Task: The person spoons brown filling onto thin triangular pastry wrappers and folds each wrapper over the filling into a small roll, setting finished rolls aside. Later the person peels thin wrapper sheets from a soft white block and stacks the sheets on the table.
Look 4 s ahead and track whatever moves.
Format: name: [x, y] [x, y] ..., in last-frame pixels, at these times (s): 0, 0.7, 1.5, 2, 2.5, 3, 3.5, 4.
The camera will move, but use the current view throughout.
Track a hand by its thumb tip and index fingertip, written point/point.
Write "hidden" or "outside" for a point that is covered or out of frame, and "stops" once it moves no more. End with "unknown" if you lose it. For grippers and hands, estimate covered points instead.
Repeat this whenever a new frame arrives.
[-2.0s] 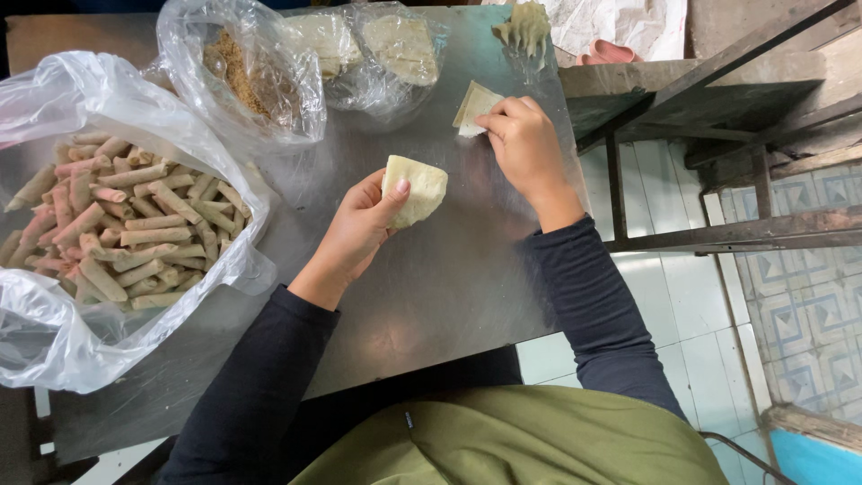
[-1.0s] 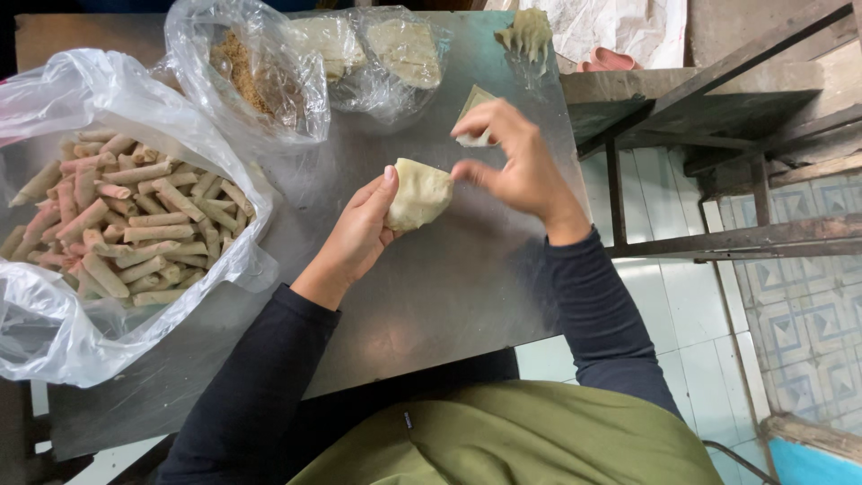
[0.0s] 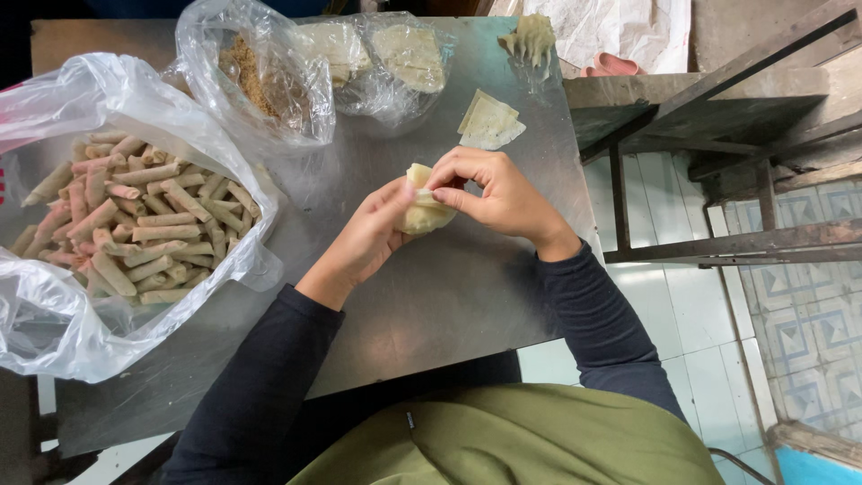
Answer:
pale block of pastry wrappers: [424, 202] [415, 186] [418, 201] [418, 196] [418, 197] [417, 199] [424, 201] [425, 199]
thin wrapper sheet: [427, 197] [420, 202] [433, 163] [482, 125] [482, 125] [493, 125] stops
thin wrapper sheet: hidden hidden hidden hidden hidden [424, 202] [432, 179] [534, 101]
left hand: [403, 183]/[440, 184] [433, 207]/[437, 178] [414, 188]/[427, 180] [412, 187]/[424, 176] [408, 184]/[425, 174] [390, 173]/[435, 185] [422, 201]/[435, 185] [417, 200]/[433, 183]
right hand: [438, 194]/[434, 193] [431, 201]/[431, 199] [446, 174]/[444, 170] [499, 137]/[488, 129] [487, 145]/[480, 137] [433, 209]/[432, 194] [448, 176]/[444, 171] [532, 98]/[527, 98]

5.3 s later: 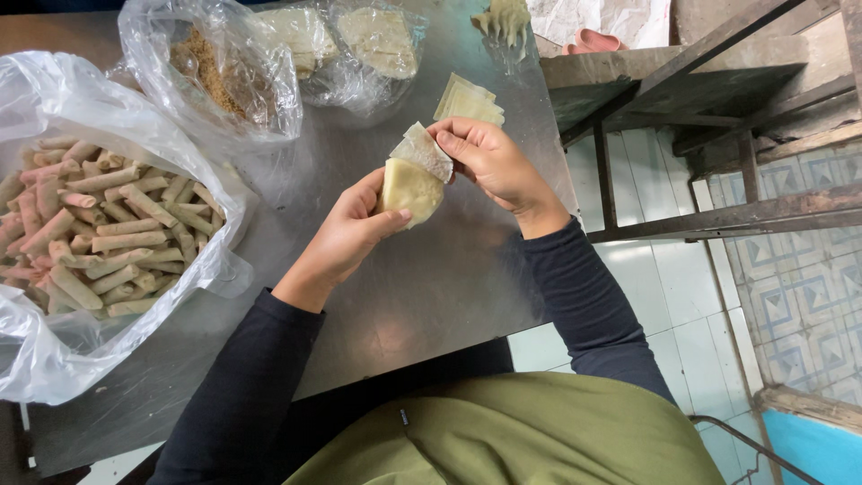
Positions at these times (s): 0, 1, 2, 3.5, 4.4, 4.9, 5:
pale block of pastry wrappers: [411, 191] [395, 209] [397, 215] [393, 214] [393, 216] [392, 201] [393, 201]
thin wrapper sheet: [423, 152] [415, 181] [421, 176] [413, 167] [414, 172] [529, 75] [490, 84]
left hand: [408, 212]/[417, 172] [402, 195]/[404, 181] [405, 192]/[408, 185] [393, 184]/[407, 169] [395, 188]/[406, 161] [382, 175]/[392, 152] [383, 176]/[391, 152]
right hand: [436, 142]/[422, 142] [414, 193]/[409, 172] [425, 167]/[423, 165] [434, 138]/[425, 146] [429, 146]/[411, 159] [518, 83]/[511, 76] [505, 101]/[498, 90]

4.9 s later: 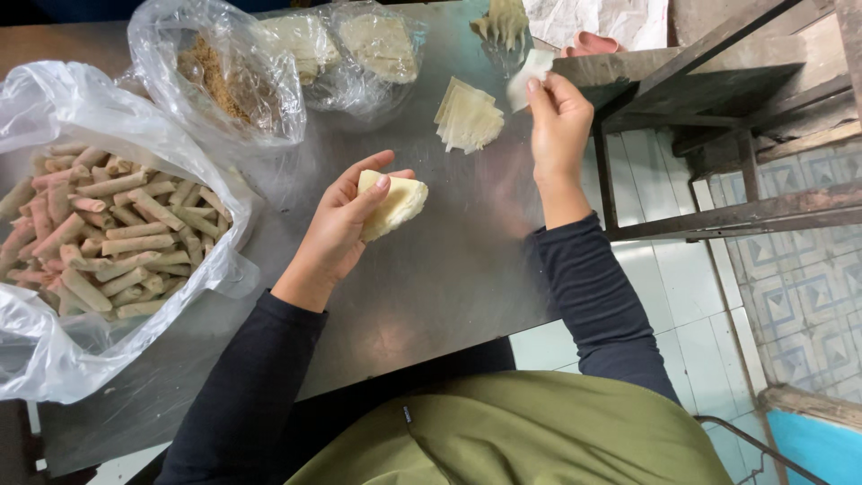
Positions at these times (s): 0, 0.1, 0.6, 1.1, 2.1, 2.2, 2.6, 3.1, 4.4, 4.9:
pale block of pastry wrappers: [393, 203] [395, 204] [395, 206] [395, 206] [396, 208] [396, 208] [396, 208] [397, 208] [412, 213] [410, 215]
thin wrapper sheet: [528, 78] [490, 87] [472, 126] [470, 125] [469, 127] [470, 127] [476, 131] [476, 131] [479, 127] [483, 137]
right hand: [517, 87]/[510, 80] [504, 104]/[497, 93] [482, 143]/[472, 137] [475, 150]/[470, 145] [472, 153]/[471, 149] [469, 155]/[471, 147] [509, 128]/[514, 121] [503, 128]/[513, 125] [484, 128]/[484, 123] [496, 159]/[486, 150]

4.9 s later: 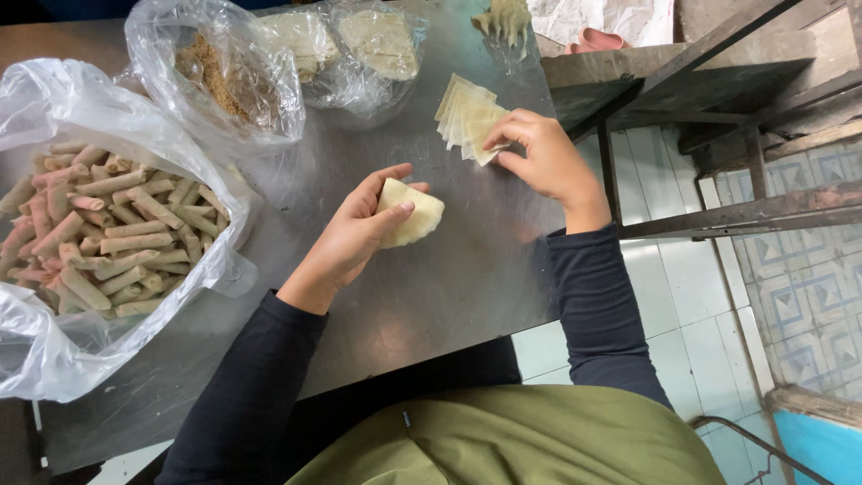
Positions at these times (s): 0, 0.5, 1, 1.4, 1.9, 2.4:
pale block of pastry wrappers: [411, 213] [449, 203] [434, 179] [433, 194] [396, 226] [402, 224]
left hand: [408, 203]/[411, 170] [461, 167]/[444, 165] [423, 147]/[421, 138] [453, 170]/[431, 151] [408, 197]/[416, 189] [406, 195]/[416, 187]
right hand: [498, 157]/[488, 148] [504, 122]/[509, 112] [495, 125]/[506, 125] [491, 140]/[499, 126] [486, 148]/[497, 127] [497, 128]/[498, 125]

